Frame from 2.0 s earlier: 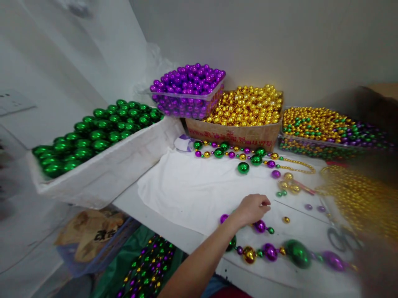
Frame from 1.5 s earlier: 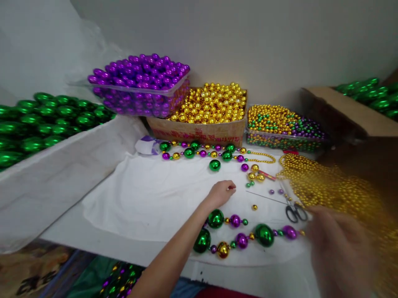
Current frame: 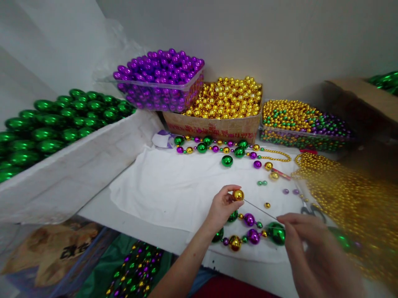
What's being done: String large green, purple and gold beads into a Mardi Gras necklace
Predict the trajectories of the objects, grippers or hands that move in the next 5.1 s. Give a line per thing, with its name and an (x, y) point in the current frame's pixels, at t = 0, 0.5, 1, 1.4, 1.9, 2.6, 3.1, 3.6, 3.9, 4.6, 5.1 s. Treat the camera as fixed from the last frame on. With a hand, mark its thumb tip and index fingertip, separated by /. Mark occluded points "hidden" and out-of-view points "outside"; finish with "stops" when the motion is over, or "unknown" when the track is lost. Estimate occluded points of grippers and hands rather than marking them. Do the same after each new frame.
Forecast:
long beading needle: (261, 210) (256, 211) (253, 211) (248, 206) (235, 186) (231, 175) (233, 166) (228, 170) (235, 174) (258, 164) (278, 182)
medium gold bead: (238, 195) (237, 196) (236, 196) (238, 197) (242, 194) (255, 185) (269, 189) (258, 201) (256, 205) (258, 219) (263, 211)
left hand: (245, 204)/(240, 190) (244, 204)/(239, 190) (243, 204)/(236, 190) (244, 205)/(238, 191) (246, 201)/(244, 189) (248, 179)/(250, 181) (254, 173)/(254, 178) (250, 175)/(250, 181) (252, 176)/(252, 178) (266, 188)/(267, 194) (266, 203)/(263, 206)
right hand: (289, 230)/(284, 228) (276, 234)/(272, 233) (272, 232)/(268, 234) (257, 218)/(254, 224) (252, 205)/(251, 206) (261, 187)/(259, 190) (262, 190)/(257, 185) (258, 192)/(252, 195) (259, 189)/(256, 191) (281, 176)/(276, 176) (293, 194)/(289, 192)

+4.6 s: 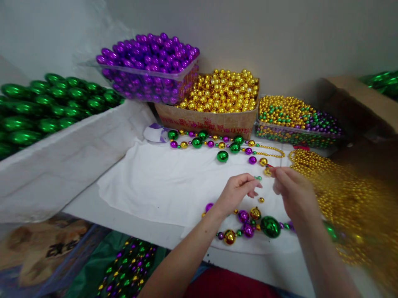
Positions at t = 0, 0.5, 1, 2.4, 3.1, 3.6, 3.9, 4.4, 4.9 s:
long beading needle: (256, 161) (276, 178) hidden (261, 174) (281, 199) (274, 196) (264, 195) (254, 197) (253, 200)
medium gold bead: (256, 214) (260, 207) (261, 209) (259, 212) stops
small purple bead: (283, 187) (283, 187) (283, 187) (283, 187) (285, 184) (258, 185) (240, 186) (233, 190) (235, 193)
left hand: (264, 184)/(265, 190) (263, 199)/(260, 202) (259, 205)/(258, 209) (268, 177)/(268, 180) (280, 186)/(285, 189) (271, 189)/(274, 190) (241, 187)/(240, 186) (236, 193)/(235, 188) (238, 196)/(237, 193)
right hand: (279, 172)/(274, 172) (290, 190)/(286, 188) unknown

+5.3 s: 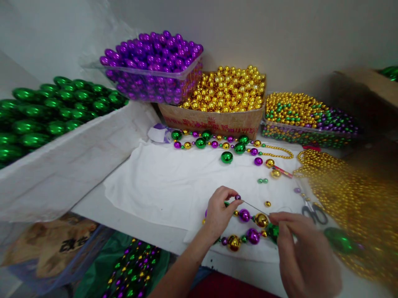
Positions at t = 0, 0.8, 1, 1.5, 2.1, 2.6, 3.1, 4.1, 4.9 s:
long beading needle: (254, 208) (251, 188) (245, 188) (242, 184) (247, 186) (253, 190) (246, 199) (260, 198) (252, 208)
small purple bead: (238, 198) (262, 197) (262, 199) (257, 200) (265, 207) (272, 214) stops
large green bead: (227, 157) (227, 157) (227, 157) (227, 157) (227, 157) (228, 152) (228, 151) (225, 187) (228, 188)
left hand: (241, 201)/(239, 198) (253, 195)/(251, 193) (250, 187)/(247, 188) (259, 192)/(261, 194) (257, 184)/(259, 187) (230, 152)/(224, 154) (234, 151)/(225, 150) (222, 185)/(225, 184) (221, 183)/(225, 181)
right hand: (283, 227)/(271, 221) (268, 205)/(266, 204) (265, 204)/(263, 207) (260, 204)/(254, 205) (273, 197)/(269, 198) (287, 207)/(282, 206) (283, 214)/(280, 216) (300, 222)/(297, 217) (279, 233)/(275, 226)

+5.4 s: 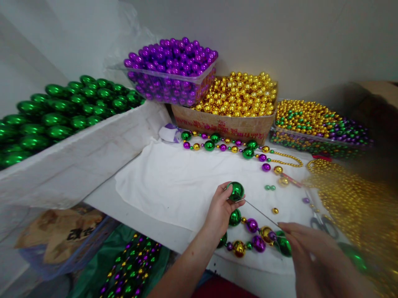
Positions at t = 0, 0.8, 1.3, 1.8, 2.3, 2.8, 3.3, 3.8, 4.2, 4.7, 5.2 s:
long beading needle: (261, 213) (249, 209) (250, 207) (251, 207) (251, 209) (247, 202) (247, 173) (235, 167) (243, 167) (249, 173) (285, 162)
large green bead: (236, 192) (238, 195) (240, 196) (238, 197) (240, 198) (241, 195) (260, 185) (252, 185) (254, 194) (262, 197) (307, 223)
left hand: (233, 186)/(232, 186) (236, 189)/(235, 188) (238, 191)/(236, 189) (238, 190)/(236, 191) (238, 190)/(236, 191) (237, 188)/(238, 189) (246, 176)/(241, 172) (247, 171)/(249, 174) (255, 170)/(256, 175) (253, 176)/(254, 173) (267, 207)/(275, 209)
right hand: (286, 239)/(282, 230) (259, 225)/(251, 218) (259, 223)/(251, 215) (265, 220)/(258, 215) (263, 222)/(253, 215) (252, 212)/(245, 211) (267, 195)/(265, 199) (264, 194)/(259, 187) (256, 185)/(254, 186) (269, 185)/(268, 187) (318, 194)/(319, 198)

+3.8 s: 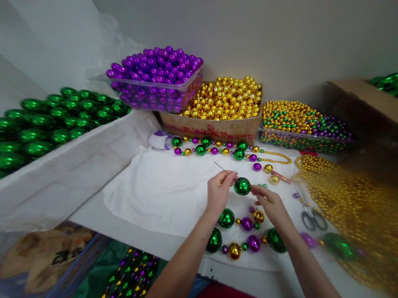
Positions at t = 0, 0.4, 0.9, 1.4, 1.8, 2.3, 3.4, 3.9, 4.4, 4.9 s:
long beading needle: (224, 170) (232, 169) (239, 175) (270, 161) (306, 184) (298, 196) (272, 204) (246, 189) (239, 178) (233, 170)
large green bead: (242, 186) (245, 195) (253, 198) (294, 219) stops
small gold bead: (268, 208) (268, 208) (268, 208) (268, 208) (268, 208) hidden (244, 192) (250, 190) (256, 191) (253, 186)
left hand: (235, 173)/(238, 176) (242, 172)/(245, 176) (241, 178)/(243, 174) (258, 207)/(266, 208) (264, 197)/(270, 201) (263, 194)/(265, 194) (242, 192)/(243, 187) (249, 190)/(246, 189) (245, 178)/(245, 183) (243, 173)/(242, 178)
right hand: (255, 194)/(250, 188) (246, 186)/(245, 187) (257, 185)/(258, 187) (301, 189)/(302, 193) (346, 218)/(350, 230) (337, 214)/(336, 216) (305, 224)/(305, 225) (275, 208)/(270, 205) (258, 193)/(257, 195) (261, 182)/(255, 179)

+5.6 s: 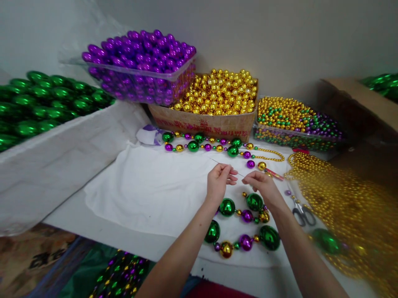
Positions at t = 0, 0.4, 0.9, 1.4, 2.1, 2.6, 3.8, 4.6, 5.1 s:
long beading needle: (228, 168) (239, 161) (268, 169) (266, 169) (274, 170) (280, 177) (268, 181) (249, 194) (247, 191)
medium gold bead: (264, 217) (259, 207) (238, 222) (236, 220) (229, 217) (231, 215) (237, 215) stops
large green bead: (254, 202) (256, 191) (245, 204) hidden hidden hidden (255, 206) stops
small gold bead: (244, 195) (247, 194) (249, 193) (252, 192) (247, 193) (252, 192) (265, 208) (265, 208) hidden
medium purple bead: (251, 164) (251, 164) (251, 164) (251, 164) (251, 164) (251, 164) (233, 172) (225, 178) (225, 178)
left hand: (232, 165)/(232, 170) (262, 191)/(264, 185) (261, 192)/(265, 197) (256, 195)/(257, 196) (250, 196)/(252, 199) (256, 200)/(257, 195) (230, 170)/(236, 170) (221, 177)/(224, 175) (222, 178)/(224, 176)
right hand: (244, 178)/(245, 181) (263, 171)/(263, 173) (297, 174)/(297, 178) (289, 178)/(290, 181) (300, 184)/(302, 187) (301, 186)/(301, 189) (299, 196)/(299, 201) (267, 212)/(263, 209) (263, 209)/(261, 207)

